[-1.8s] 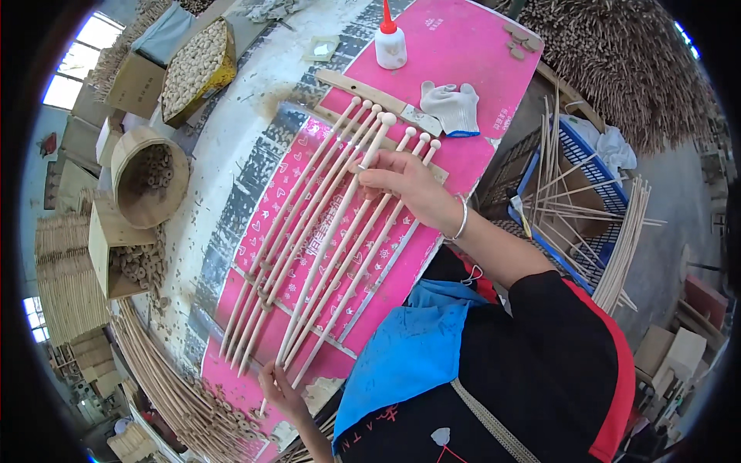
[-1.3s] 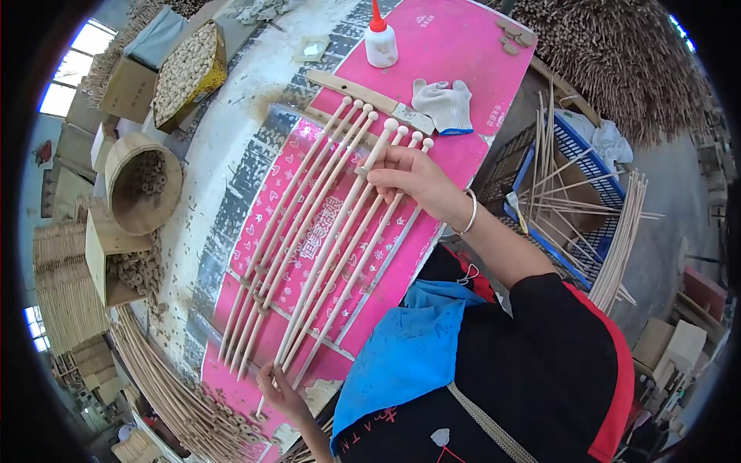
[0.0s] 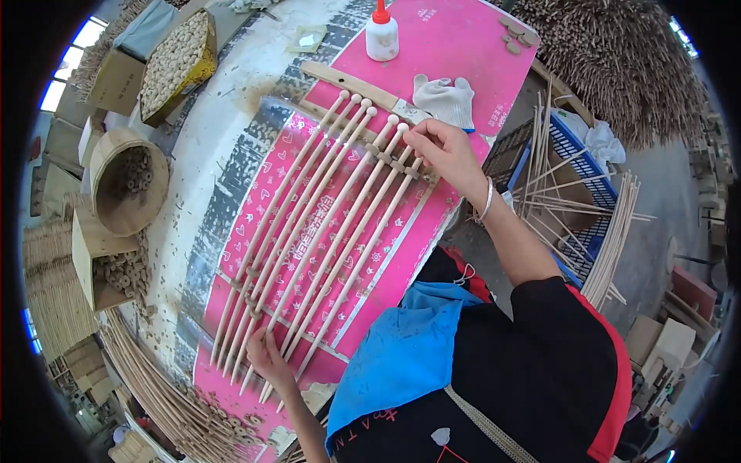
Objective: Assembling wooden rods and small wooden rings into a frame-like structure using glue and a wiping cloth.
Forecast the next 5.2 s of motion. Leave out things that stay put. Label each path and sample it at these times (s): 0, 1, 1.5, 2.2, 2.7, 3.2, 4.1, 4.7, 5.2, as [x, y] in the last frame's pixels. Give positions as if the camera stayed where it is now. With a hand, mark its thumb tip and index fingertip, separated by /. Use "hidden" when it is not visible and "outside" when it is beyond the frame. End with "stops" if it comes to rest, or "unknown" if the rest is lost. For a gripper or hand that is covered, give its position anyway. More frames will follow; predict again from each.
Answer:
ball-tipped wooden rod: [295, 234] [290, 238] [299, 249] [311, 212] [295, 216] [301, 221] [308, 226] [308, 233] [313, 236]
left hand: [268, 334]/[265, 330] [266, 337]/[259, 329] [257, 336]/[253, 329] [274, 361]/[270, 356] [258, 362]/[255, 356] [268, 349]/[264, 333] [277, 343]/[279, 340] [272, 341]/[270, 337] [270, 343]/[267, 335]
right hand: [406, 135]/[407, 142] [374, 143]/[364, 137] [332, 246]/[346, 234] [278, 334]/[276, 327] [311, 180]/[305, 177] [318, 182]/[309, 176] [324, 183]/[311, 172] [342, 167]/[327, 158] [352, 159]/[346, 156]

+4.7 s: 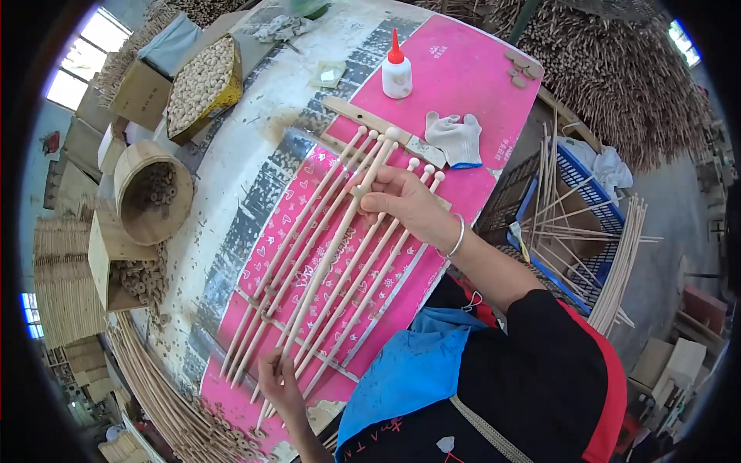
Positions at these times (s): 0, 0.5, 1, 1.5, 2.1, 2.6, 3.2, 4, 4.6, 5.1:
ball-tipped wooden rod: [300, 247] [300, 247] [300, 247] [300, 247] [300, 247] [297, 263] [305, 266] [293, 271] [308, 265] [320, 264]
left hand: [284, 357]/[283, 353] [282, 358]/[280, 351] [284, 355]/[282, 347] [294, 334]/[290, 325] [286, 326]/[279, 317] [272, 324]/[261, 311] [275, 369]/[254, 356] [273, 382]/[270, 374] [275, 381]/[272, 373] [275, 376]/[272, 368]
right hand: [361, 198]/[347, 189] [370, 190]/[365, 187] [397, 201]/[394, 178] [399, 175]/[387, 148] [421, 162]/[416, 145] [386, 192]/[376, 183] [275, 364]/[272, 350] [329, 208]/[331, 190] [328, 203]/[320, 204] [351, 195]/[343, 197]

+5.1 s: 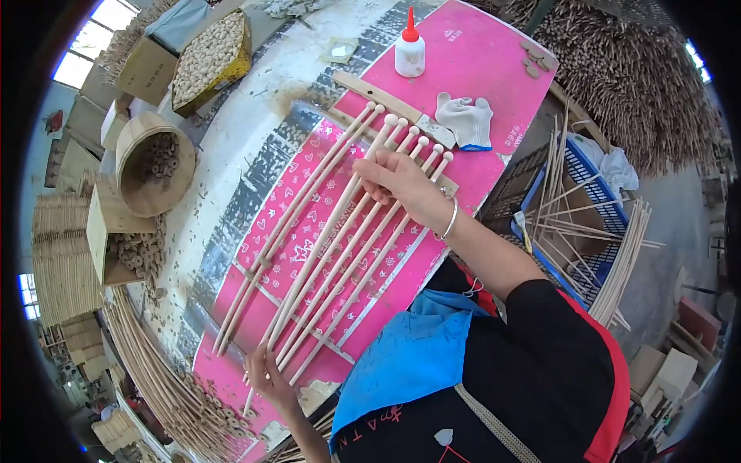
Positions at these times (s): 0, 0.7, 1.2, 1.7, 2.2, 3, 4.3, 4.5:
ball-tipped wooden rod: [321, 240] [320, 227] [313, 229] [310, 229] stops
ball-tipped wooden rod: [288, 220] [288, 220] [288, 220] [288, 220] [288, 220] [287, 231] [312, 233] [308, 232]
left hand: [269, 353]/[266, 345] [263, 326]/[262, 317] [269, 303]/[268, 298] [260, 300]/[252, 287] [277, 298]/[275, 284] [255, 296]/[251, 288] [265, 345]/[265, 339] [263, 345]/[263, 337]
right hand: [357, 169]/[348, 171] [371, 136]/[380, 150] [390, 121]/[398, 128] [406, 109]/[405, 110] [377, 122]/[372, 120] [359, 154]/[351, 152] [339, 158]/[334, 162] [344, 162]/[333, 161]

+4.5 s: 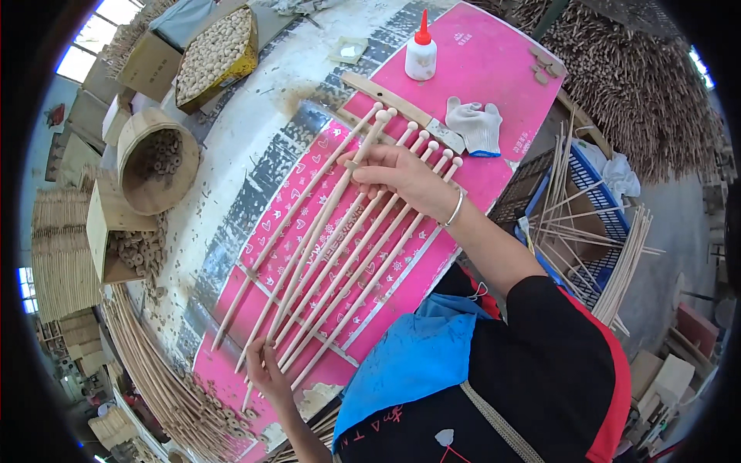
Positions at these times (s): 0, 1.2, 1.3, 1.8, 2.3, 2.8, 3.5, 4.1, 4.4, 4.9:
ball-tipped wooden rod: [315, 235] [276, 208] stops
ball-tipped wooden rod: [285, 215] [279, 205] [280, 203] [280, 216] [307, 212] [318, 227] [323, 234] [322, 238] [322, 236] [301, 224]
left hand: [267, 347]/[266, 339] [236, 268]/[237, 260] [239, 265]/[240, 257] [242, 292]/[236, 281] [256, 323]/[255, 318] [281, 358]/[277, 349] [273, 362]/[274, 360] [266, 358]/[262, 355] [265, 356]/[261, 352] [256, 319]/[253, 314]
right hand: [354, 165]/[341, 163] [395, 123]/[394, 142] [396, 123]/[394, 142] [406, 132]/[400, 143] [292, 298]/[283, 286] [292, 296]/[288, 294] [352, 169]/[343, 169] [364, 165]/[354, 167] [368, 155]/[366, 168] [401, 117]/[404, 135]

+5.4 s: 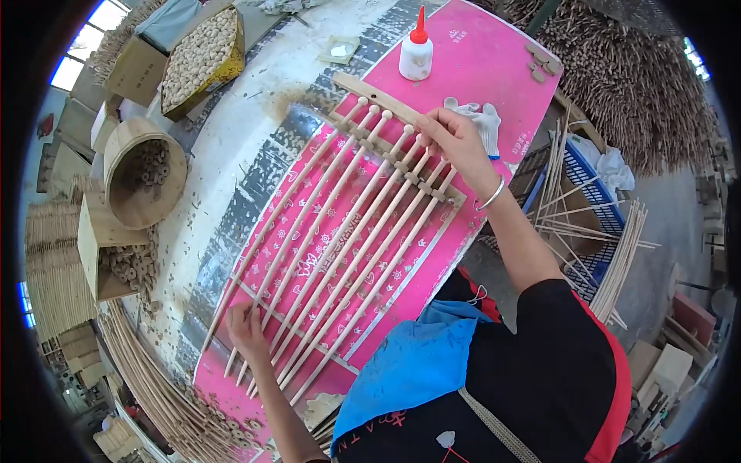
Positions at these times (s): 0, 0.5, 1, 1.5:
left hand: [254, 312]/[251, 305] [252, 307]/[249, 300] [244, 305]/[244, 299] [241, 303]/[242, 298]
right hand: [420, 118]/[417, 131] [425, 121]/[419, 130] [365, 132]/[356, 126] [360, 135]/[355, 130]

